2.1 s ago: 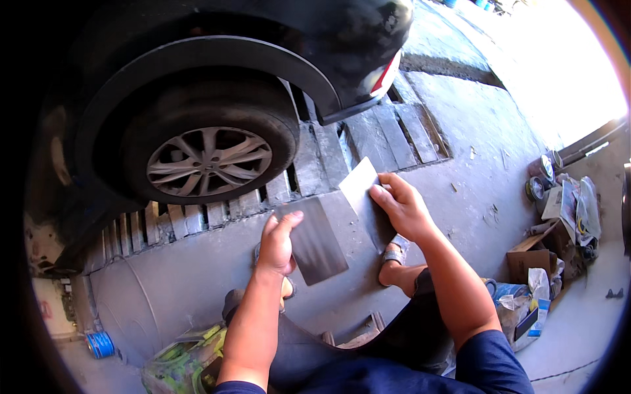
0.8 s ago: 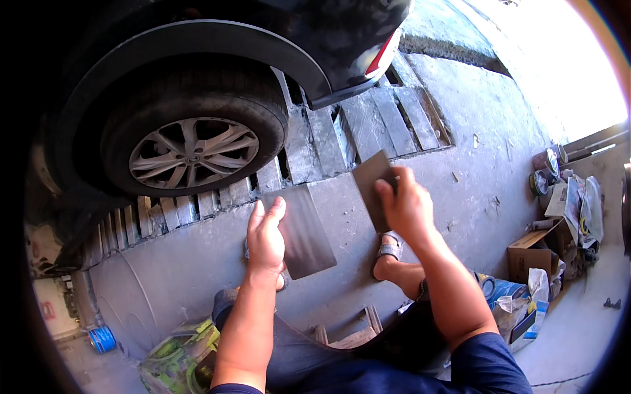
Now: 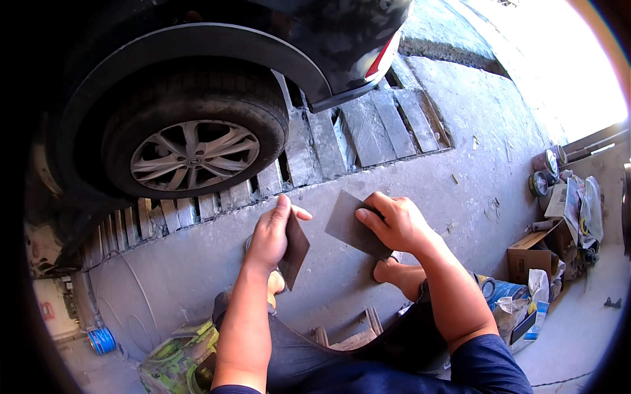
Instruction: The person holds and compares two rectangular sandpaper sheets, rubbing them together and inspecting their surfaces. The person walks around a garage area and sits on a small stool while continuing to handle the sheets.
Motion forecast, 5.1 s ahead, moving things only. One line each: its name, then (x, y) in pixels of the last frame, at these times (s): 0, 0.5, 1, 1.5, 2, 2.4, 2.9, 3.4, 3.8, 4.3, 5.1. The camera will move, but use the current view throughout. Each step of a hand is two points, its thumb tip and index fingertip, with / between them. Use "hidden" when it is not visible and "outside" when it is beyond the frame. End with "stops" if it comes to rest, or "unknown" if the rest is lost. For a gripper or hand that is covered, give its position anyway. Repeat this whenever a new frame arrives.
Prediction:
dark rectangular sheet: (294, 249) (311, 262) (304, 261) (317, 249) (324, 239) (330, 244) (331, 241) (335, 237) (334, 240) (332, 239) (335, 243)
gray rectangular sheet: (356, 226) (354, 248) (357, 214) (338, 267) (347, 248) (353, 254) (353, 251) stops
left hand: (285, 198)/(303, 214) (327, 225)/(325, 231) (314, 220)/(311, 229) (305, 212)/(299, 215) (295, 242)/(293, 228) unknown
right hand: (361, 215)/(371, 210) (346, 235)/(360, 232) (366, 198)/(370, 193) (331, 262)/(348, 256) (343, 245)/(350, 243) (344, 250)/(352, 246) (344, 248)/(350, 243) (348, 244)/(354, 240) (347, 245)/(353, 241) (344, 246)/(351, 242) (350, 246)/(350, 241)

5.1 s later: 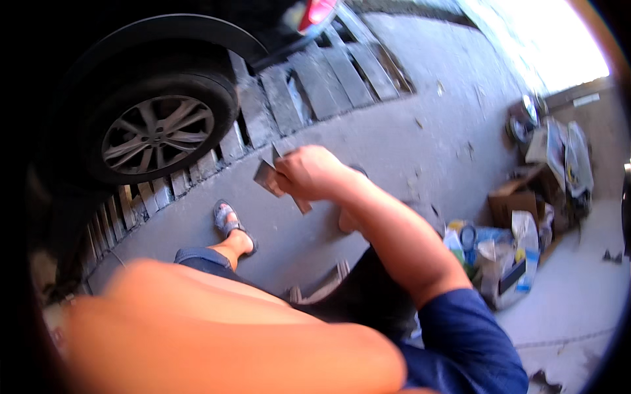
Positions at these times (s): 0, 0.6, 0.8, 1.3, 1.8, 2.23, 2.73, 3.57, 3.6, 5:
dark rectangular sheet: (270, 178) (275, 178) (273, 180) (276, 175) (265, 172) (255, 178) (252, 172) (233, 166) (233, 166) (227, 169)
gray rectangular sheet: (291, 182) (299, 183) (297, 183) (298, 182) (298, 171) (290, 186) (275, 148) (252, 147) (252, 147) (289, 130)
left hand: outside/(365, 371) outside/(398, 382) outside/(399, 382) outside (219, 213)/(223, 200) (251, 183)/(244, 164) (245, 163)/(245, 161) (229, 166)/(225, 164) (229, 166)/(226, 165) (213, 163)/(216, 160)
right hand: (284, 179)/(286, 176) (291, 173)/(301, 171) (291, 173)/(301, 173) (289, 175)/(296, 173) (286, 170)/(297, 166) (277, 176)/(290, 171) (277, 149)/(285, 148) (258, 144)/(264, 132) (257, 144)/(263, 132) (293, 128)/(293, 122)

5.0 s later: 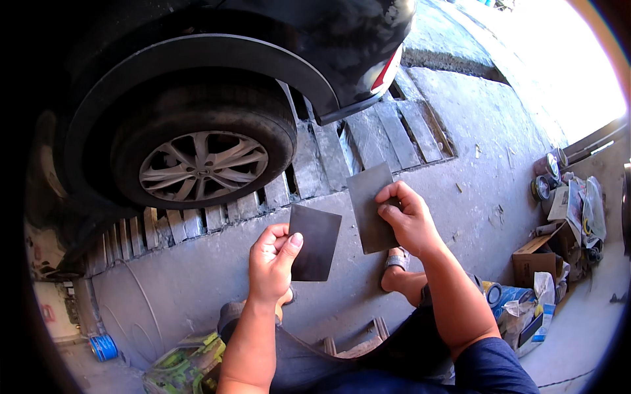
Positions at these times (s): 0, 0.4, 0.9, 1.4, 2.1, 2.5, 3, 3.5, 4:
dark rectangular sheet: (313, 243) (332, 267) (309, 253) (290, 257) (303, 264) (306, 266) (313, 272) (311, 271) (308, 274)
gray rectangular sheet: (375, 209) (334, 213) (348, 230) (361, 224) (346, 237) (352, 239) (340, 234) (332, 240) (329, 242)
left hand: (298, 236)/(298, 231) (322, 253)/(323, 251) (291, 231)/(295, 225) (252, 251)/(316, 222) (290, 251)/(319, 237) (300, 249)/(325, 241) (301, 237)/(331, 227) (293, 233)/(326, 224) (264, 230)/(323, 222)
right hand: (380, 208)/(378, 201) (342, 235)/(345, 229) (355, 229)/(358, 232) (363, 216)/(359, 190) (349, 232)/(341, 204) (351, 231)/(341, 205) (345, 237)/(356, 186) (339, 245)/(350, 195) (336, 247)/(341, 197)

